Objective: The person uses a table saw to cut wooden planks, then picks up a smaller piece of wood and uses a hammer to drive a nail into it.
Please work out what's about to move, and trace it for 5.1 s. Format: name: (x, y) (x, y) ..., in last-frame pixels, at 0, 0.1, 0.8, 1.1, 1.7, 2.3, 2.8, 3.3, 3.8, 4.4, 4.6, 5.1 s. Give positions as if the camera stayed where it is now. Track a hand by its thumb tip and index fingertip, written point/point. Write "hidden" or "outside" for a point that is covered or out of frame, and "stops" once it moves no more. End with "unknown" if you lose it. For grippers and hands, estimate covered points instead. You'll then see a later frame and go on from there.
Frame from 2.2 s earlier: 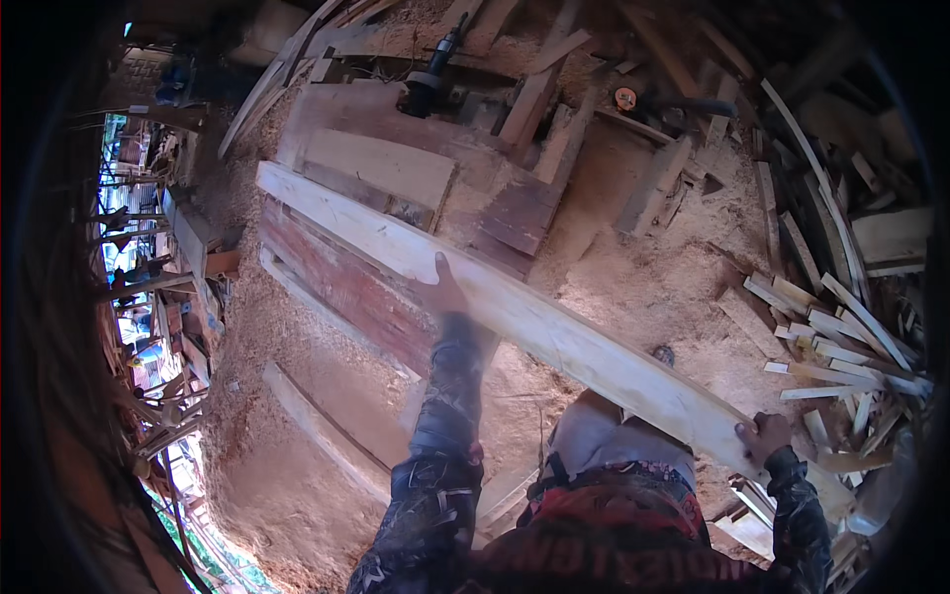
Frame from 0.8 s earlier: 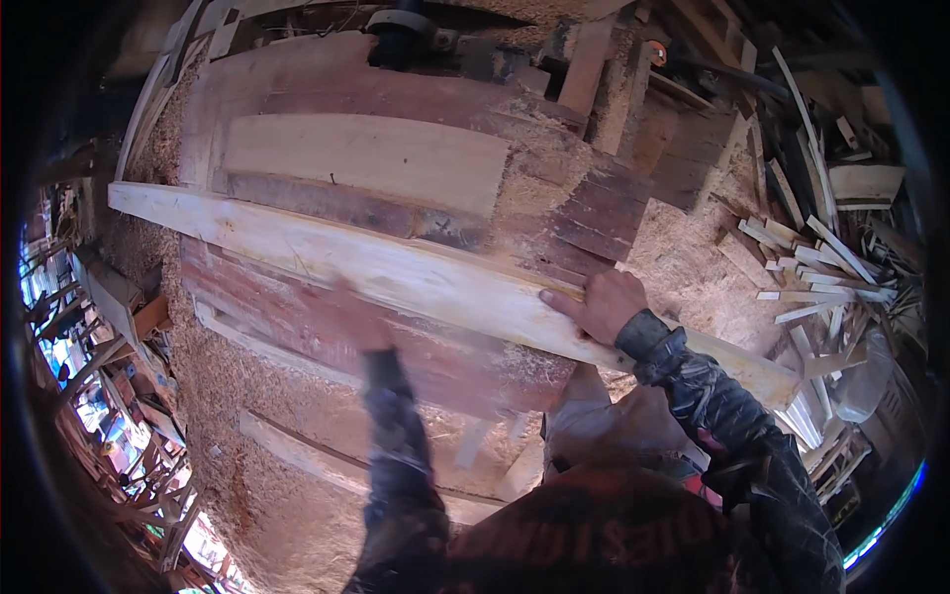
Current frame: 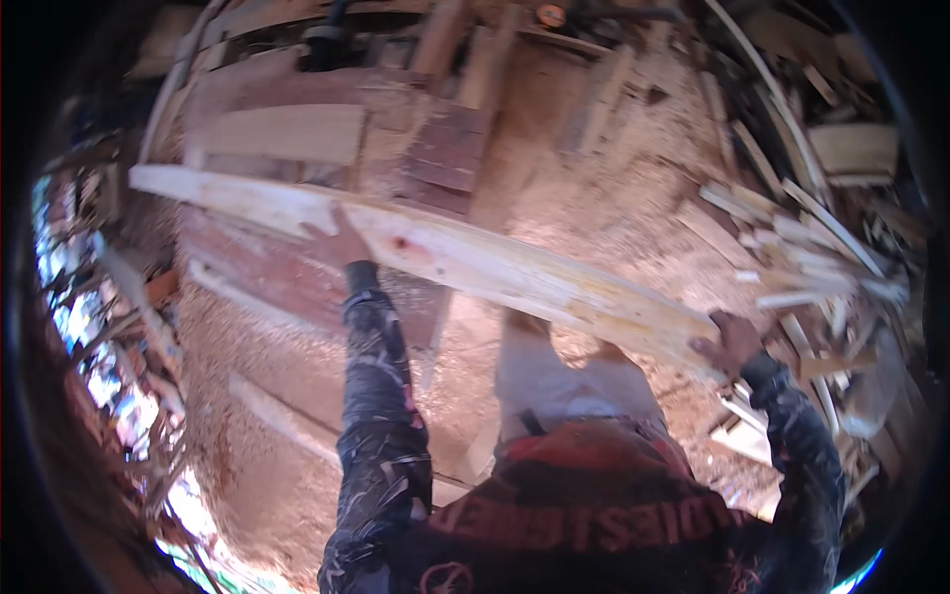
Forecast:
pale wooden plank with a reddish knot: (416, 247) (367, 219) (241, 181) (241, 185) (195, 198) (177, 186) (164, 188) (163, 187) (160, 276) (324, 497) (395, 544) (369, 499)
long thin pale wood strip: hidden hidden hidden hidden hidden hidden hidden hidden hidden (349, 235) (367, 266) (337, 216)
left hand: (334, 201)/(296, 225) (338, 189)/(299, 212) (219, 176)/(204, 192) (192, 167)/(192, 180) (320, 195)/(286, 213) (254, 180)/(234, 192) (233, 240)/(220, 248) (287, 267)/(271, 270) (293, 285)/(282, 286) (509, 422)/(512, 398) (546, 463)/(549, 442) (533, 458)/(531, 442)
right hand: (694, 338)/(712, 321) (697, 342)/(718, 328) (448, 254)/(488, 233) (343, 217)/(383, 193) (345, 210)/(391, 200) (271, 198)/(254, 181) (210, 177)/(202, 163) (174, 180)/(195, 150) (187, 284)/(190, 270) (536, 481)/(538, 423) (577, 498)/(564, 455) (575, 457)/(597, 452)

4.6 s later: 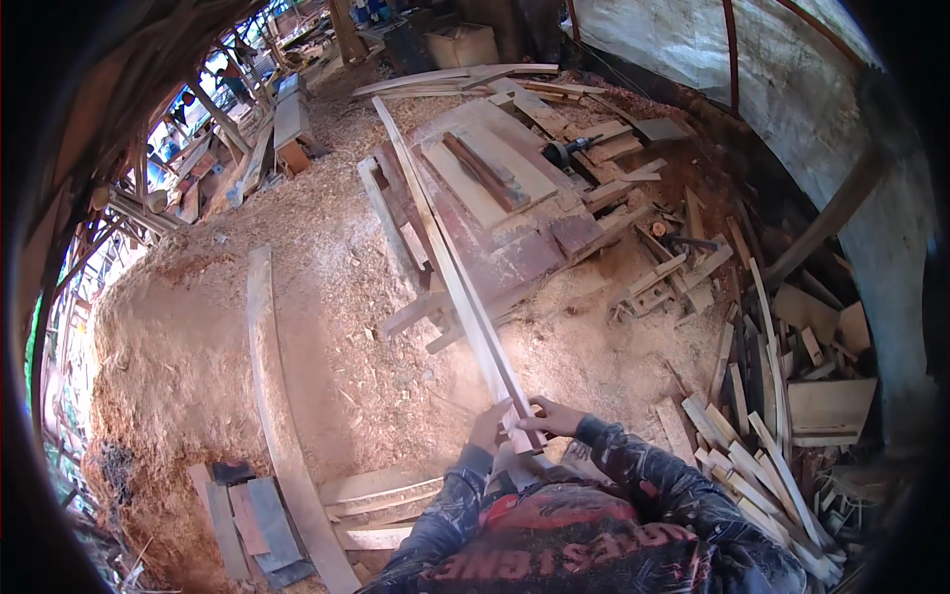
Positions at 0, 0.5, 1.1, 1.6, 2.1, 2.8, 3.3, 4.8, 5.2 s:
pale wooden plank with a reddish knot: (444, 264) (404, 282) (437, 306) (437, 306) (437, 306) (437, 306) (437, 306) (586, 582) outside
long thin pale wood strip: (462, 272) (457, 246) (527, 348) (595, 572) outside (790, 495) stops
left hand: (505, 402)/(512, 400) (475, 428)/(475, 428) (454, 421)/(430, 397) (507, 411)/(521, 403) (669, 573)/(669, 556) (572, 487)/(564, 477) (460, 455)/(459, 451) (532, 482)/(543, 474) (608, 593)/(614, 583)
right hand: (520, 423)/(523, 404) (539, 394)/(550, 414) outside unknown

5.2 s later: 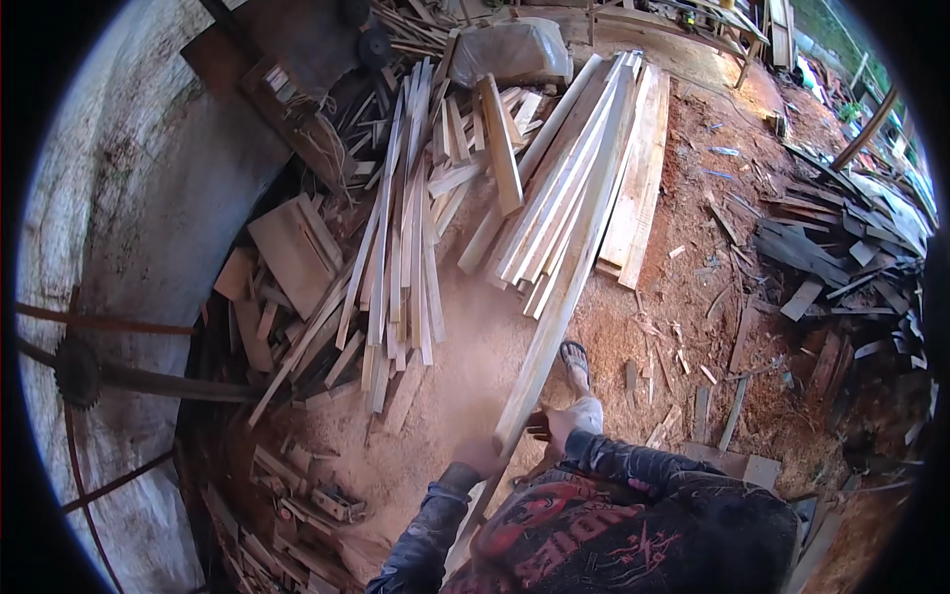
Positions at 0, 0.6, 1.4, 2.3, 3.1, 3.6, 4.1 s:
pale wooden plank with a reddish knot: (557, 312) (614, 232) (457, 220) stops
yellow-brown wooden plank: (650, 186) (650, 186) (650, 186) (650, 186) (650, 186) (656, 216) (653, 205)
left hand: (502, 456)/(493, 453) (492, 436)/(485, 448) (486, 145)/(474, 141) (546, 391)/(548, 395) (622, 292)/(622, 298) (625, 293)/(624, 293) (629, 278)/(628, 279)
right hand: (542, 408)/(529, 420) (591, 297)/(578, 302) (600, 191)/(602, 199) (677, 340)/(678, 349) (737, 379)/(731, 387) (732, 409)/(730, 413) (743, 396)/(741, 405)

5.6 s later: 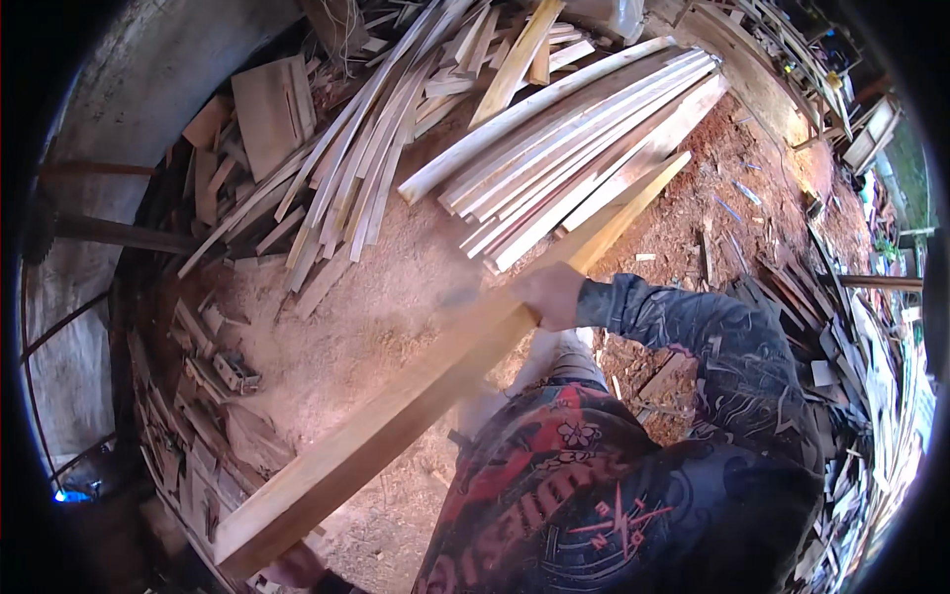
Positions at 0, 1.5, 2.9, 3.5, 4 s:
yellow-brown wooden plank: (482, 339) (379, 398) (203, 385) (210, 398) (204, 402)
left hand: (277, 536)/(263, 513) (414, 407)/(408, 374) (231, 439)/(242, 444) (226, 450)/(240, 458) (226, 455)/(240, 462)
right hand: (533, 320)/(508, 300) (572, 242)/(566, 235) (340, 235)/(354, 229) (338, 254)/(342, 256) (317, 263)/(327, 264)

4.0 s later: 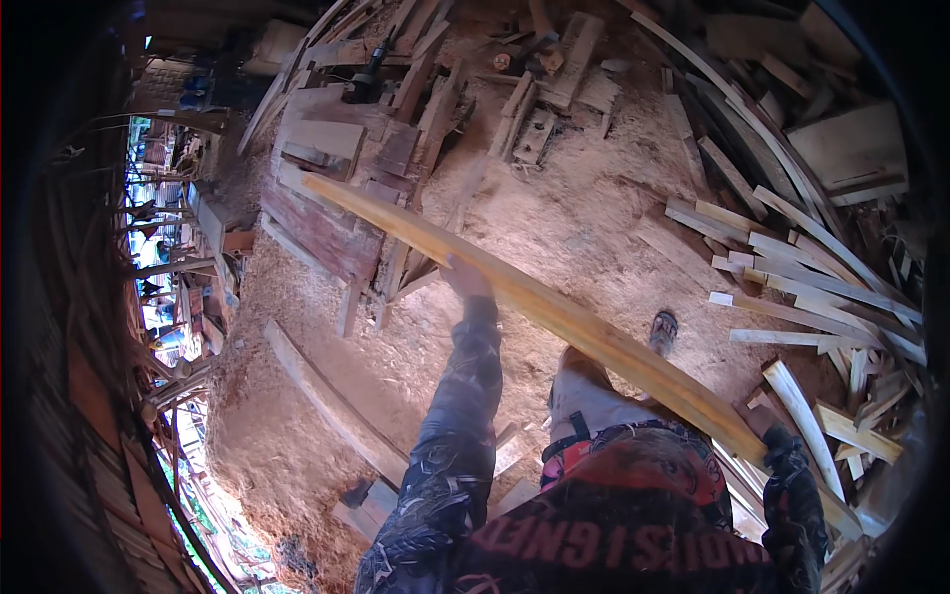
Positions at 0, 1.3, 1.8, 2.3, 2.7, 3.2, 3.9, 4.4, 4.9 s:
yellow-brown wooden plank: (549, 307) (496, 277) (473, 260) (437, 240) (424, 233) (404, 222) (377, 208) (357, 202) (346, 197)
left hand: (447, 254)/(444, 260) (402, 227)/(407, 236) (382, 214)/(382, 226) (362, 204)/(364, 214) (349, 197)/(352, 209) (339, 190)/(342, 203) (318, 181)/(321, 191) (305, 177)/(308, 187) (295, 173)/(299, 182)
right hand: (739, 414)/(735, 410) (691, 380)/(693, 383) (663, 362)/(662, 356) (627, 338)/(629, 332) (607, 328)/(608, 321) (569, 298)/(589, 316) (519, 268)/(540, 281) (473, 243)/(492, 254) (433, 214)/(453, 238)

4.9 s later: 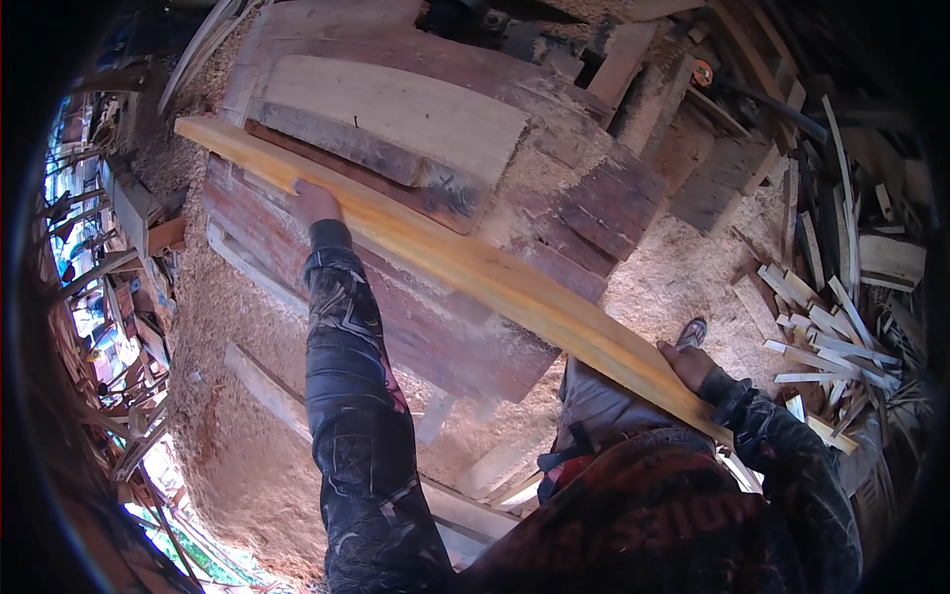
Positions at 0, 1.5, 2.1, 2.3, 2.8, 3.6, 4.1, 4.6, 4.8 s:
yellow-brown wooden plank: (468, 267) (714, 411) (667, 391) (662, 385) (630, 358) (557, 320) (509, 286) (471, 280) (461, 258)
left hand: (294, 177)/(296, 192) (619, 332)/(601, 301) (575, 332)/(527, 338) (567, 322)/(519, 330) (507, 277)/(459, 288) (365, 212)/(334, 227) (312, 178)/(296, 193) (266, 172)/(254, 182) (491, 268)/(432, 252)
right hand: (664, 341)/(674, 368) (807, 409)/(806, 404) (797, 450)/(782, 447) (799, 453)/(786, 450) (790, 446)/(776, 442) (766, 430)/(749, 421) (751, 409)/(730, 402) (723, 385)/(702, 379) (703, 376)/(682, 372)

